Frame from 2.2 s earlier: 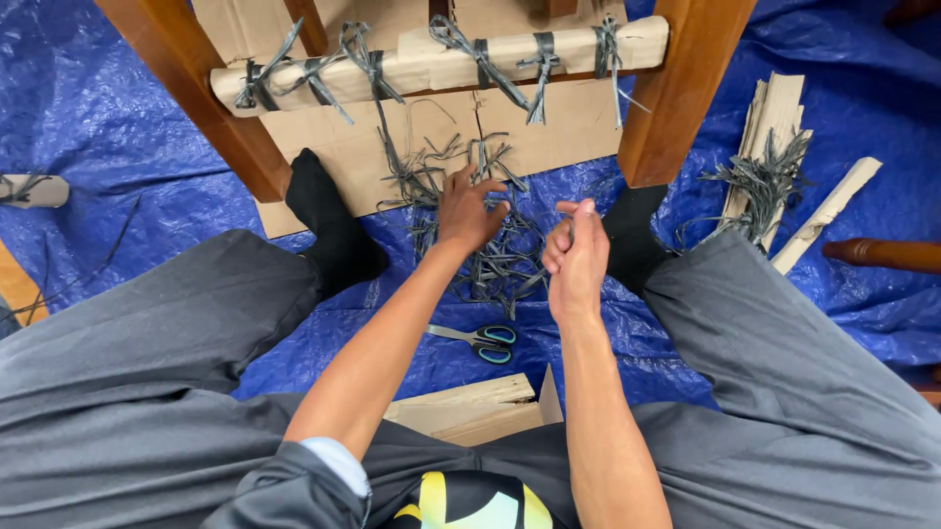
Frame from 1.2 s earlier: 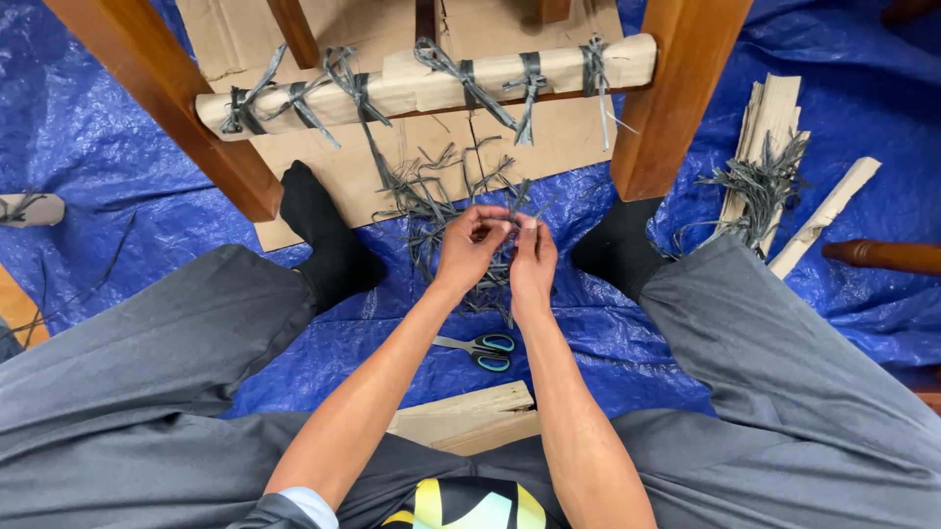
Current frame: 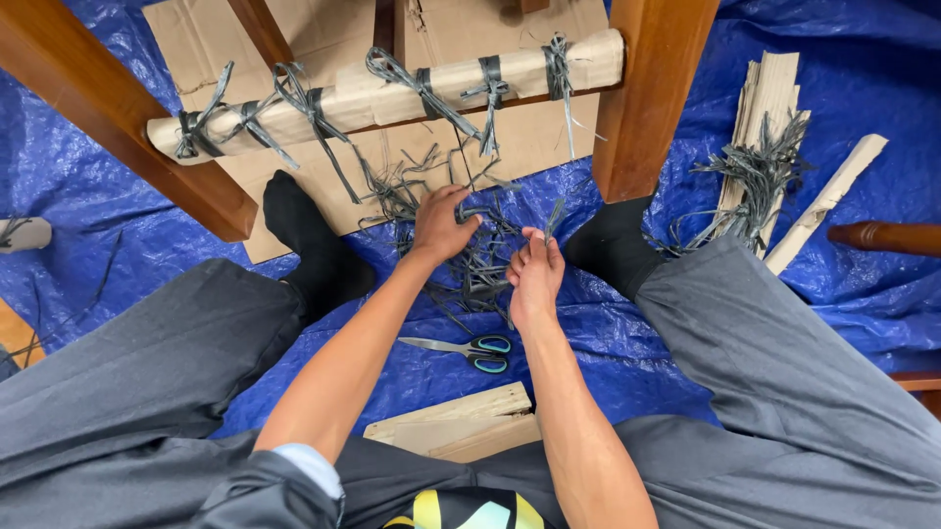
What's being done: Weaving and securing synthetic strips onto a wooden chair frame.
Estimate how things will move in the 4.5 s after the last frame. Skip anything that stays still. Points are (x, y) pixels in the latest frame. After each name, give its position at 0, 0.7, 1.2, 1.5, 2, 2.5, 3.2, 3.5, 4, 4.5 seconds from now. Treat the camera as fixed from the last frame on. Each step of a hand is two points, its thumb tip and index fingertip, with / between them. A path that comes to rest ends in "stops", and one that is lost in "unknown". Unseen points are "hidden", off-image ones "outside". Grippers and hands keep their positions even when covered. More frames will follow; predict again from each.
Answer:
bundle of gray synthetic strips: (538, 244) (533, 239) (527, 233) (520, 234) (536, 234) (561, 245) (558, 276) (640, 289) (565, 256) (574, 248)
left hand: (479, 220)/(467, 194) (495, 257)/(505, 249) (492, 232)/(502, 219) (497, 232)/(510, 215) (494, 213)/(500, 195) (478, 204)/(487, 193) (462, 248)/(470, 221) (437, 251)/(437, 236) (452, 216)/(460, 191) (529, 267)/(547, 260)
right hand: (537, 231)/(526, 235) (529, 223)/(520, 228) (521, 223)/(505, 233) (512, 230)/(500, 247) (529, 226)/(509, 236) (560, 216)/(552, 237) (581, 237)/(563, 261) (677, 258)/(660, 303) (556, 234)/(535, 235) (561, 226)/(547, 226)

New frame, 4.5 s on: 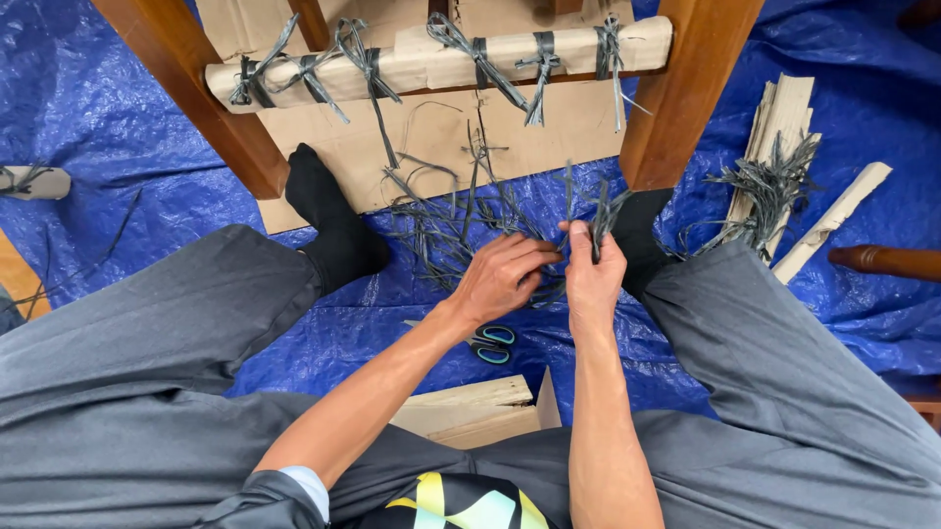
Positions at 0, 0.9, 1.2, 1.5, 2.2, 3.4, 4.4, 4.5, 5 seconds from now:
bundle of gray synthetic strips: (588, 247) (666, 267) (634, 252) (620, 245) (681, 279) (643, 257) (664, 256) (660, 258) (615, 261)
left hand: (542, 265)/(560, 258) (445, 180)/(461, 160) (532, 212)/(539, 179) (569, 249)/(592, 242) (570, 314)/(569, 298) (574, 236)/(582, 220) (453, 241)/(459, 220) (457, 236)/(467, 220) (484, 207)/(479, 188)
right hand: (576, 226)/(562, 226) (687, 251)/(640, 267) (642, 235)/(610, 237) (631, 234)/(594, 220) (731, 242)/(678, 276) (650, 224)/(620, 221) (685, 228)/(656, 232) (680, 228)/(655, 235) (629, 222)/(603, 260)

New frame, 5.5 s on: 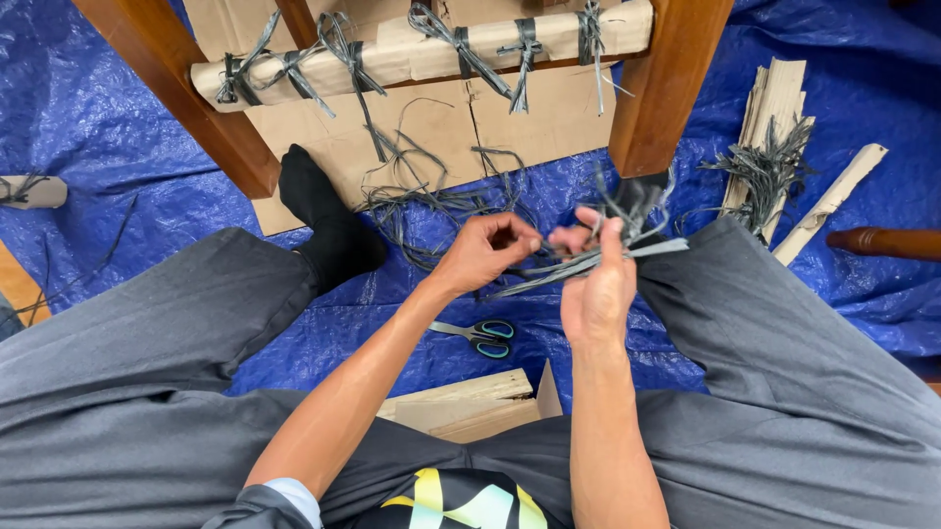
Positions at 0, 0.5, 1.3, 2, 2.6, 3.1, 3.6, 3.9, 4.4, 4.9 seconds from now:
bundle of gray synthetic strips: (606, 253) (606, 253) (564, 238) (530, 202) (495, 224) (598, 231) (581, 225) (560, 222) (523, 244) (551, 239)
left hand: (532, 248)/(534, 238) (521, 230)/(529, 206) (512, 238)/(525, 232) (434, 194)/(423, 175) (465, 254)/(479, 241) (411, 203)/(404, 180) (422, 195)/(414, 172) (435, 188)/(450, 169) (453, 222)/(466, 226) (436, 244)/(441, 229)
right hand: (621, 219)/(582, 211) (628, 220)/(600, 242) (570, 201)/(541, 210) (516, 197)/(495, 222) (480, 198)/(476, 222) (616, 206)/(572, 242) (567, 199)/(554, 224) (535, 205)/(522, 208) (558, 202)/(531, 189) (571, 199)/(544, 209)

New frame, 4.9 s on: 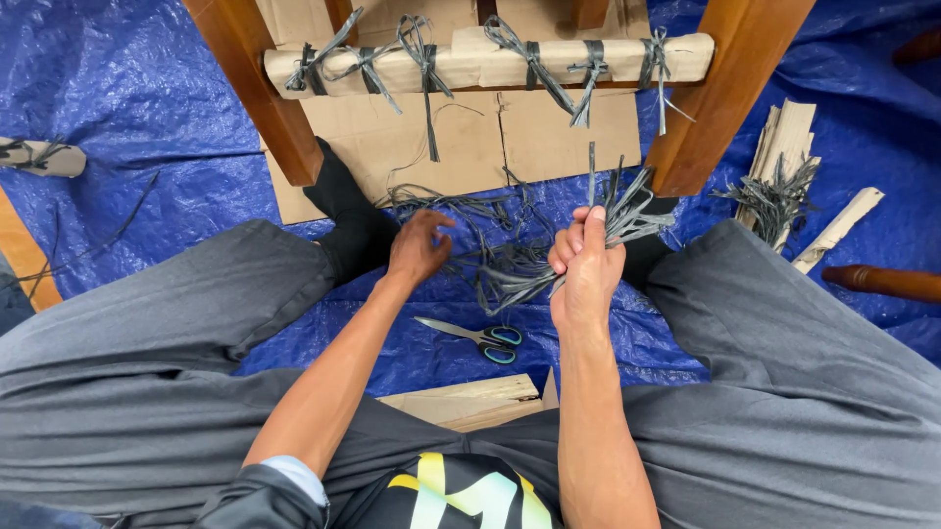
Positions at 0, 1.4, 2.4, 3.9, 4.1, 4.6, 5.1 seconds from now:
bundle of gray synthetic strips: (581, 244) (578, 219) (646, 246) (637, 247) (620, 240) (588, 240) (611, 237)
left hand: (453, 244)/(458, 230) (555, 220)/(562, 162) (483, 223)/(477, 201) (466, 212)/(468, 198) (466, 188)/(466, 169) (496, 245)/(504, 237) (432, 239)/(417, 211)
right hand: (603, 208)/(577, 215) (559, 208)/(539, 230) (646, 210)/(640, 239) (645, 196)/(637, 236) (620, 201)/(595, 221) (625, 206)/(594, 208) (669, 211)/(612, 203)

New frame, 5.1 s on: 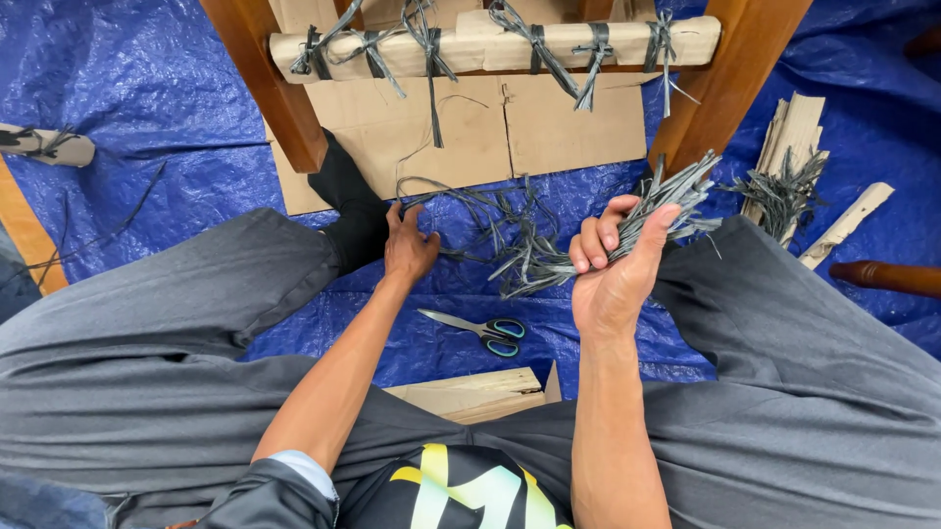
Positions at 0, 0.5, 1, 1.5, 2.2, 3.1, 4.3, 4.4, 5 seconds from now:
bundle of gray synthetic strips: (617, 235) (608, 240) (603, 244) (555, 259) (658, 227) (572, 246) (648, 217) (639, 208) (665, 227)
left hand: (435, 236)/(421, 208) (438, 229)/(419, 212) (462, 189)/(449, 167) (505, 226)/(510, 222) (455, 251)/(456, 243) (504, 250)/(516, 245) (449, 233)/(453, 220) (469, 227)/(475, 216) (492, 254)/(496, 244)
right hand: (677, 210)/(620, 201) (605, 207)/(598, 211) (591, 209)/(595, 208) (581, 201)/(543, 207) (648, 198)/(609, 237) (591, 206)/(567, 197) (622, 203)/(597, 192) (602, 210)/(582, 194) (667, 205)/(629, 216)

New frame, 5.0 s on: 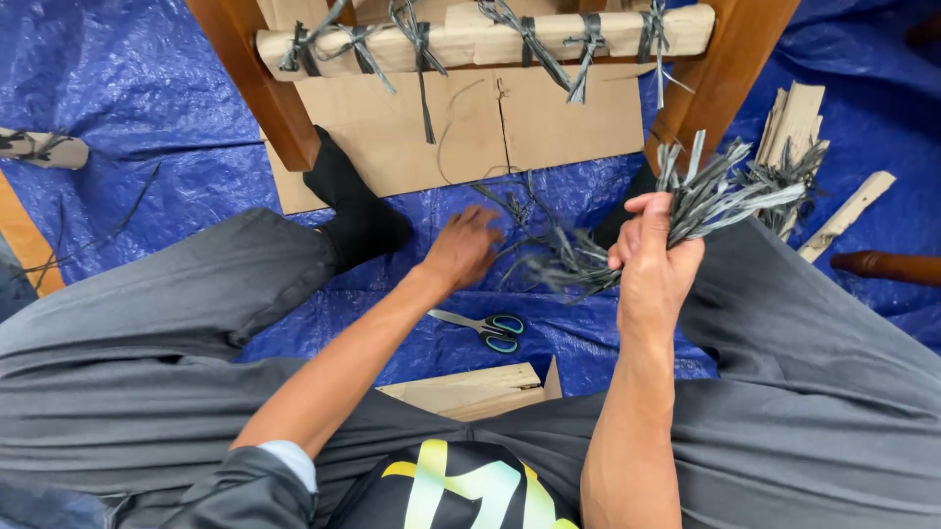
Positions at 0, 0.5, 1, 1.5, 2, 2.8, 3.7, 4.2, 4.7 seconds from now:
bundle of gray synthetic strips: (662, 223) (673, 224) (670, 226) (710, 231) (665, 207) (692, 233) (583, 242) (669, 227) (623, 233)
left hand: (492, 253)/(496, 243) (469, 266)/(463, 265) (605, 208)/(615, 213) (496, 229)/(498, 214) (564, 211)/(568, 209) (510, 284)/(511, 261) (505, 286)/(517, 285) (478, 245)/(487, 236) (499, 224)/(503, 214)
right hand: (662, 201)/(625, 213) (666, 190)/(630, 241) (672, 206)/(627, 236) (747, 206)/(702, 246) (638, 201)/(613, 194) (696, 200)/(655, 227) (613, 203)/(582, 192) (663, 202)/(658, 181) (611, 195)/(604, 237)

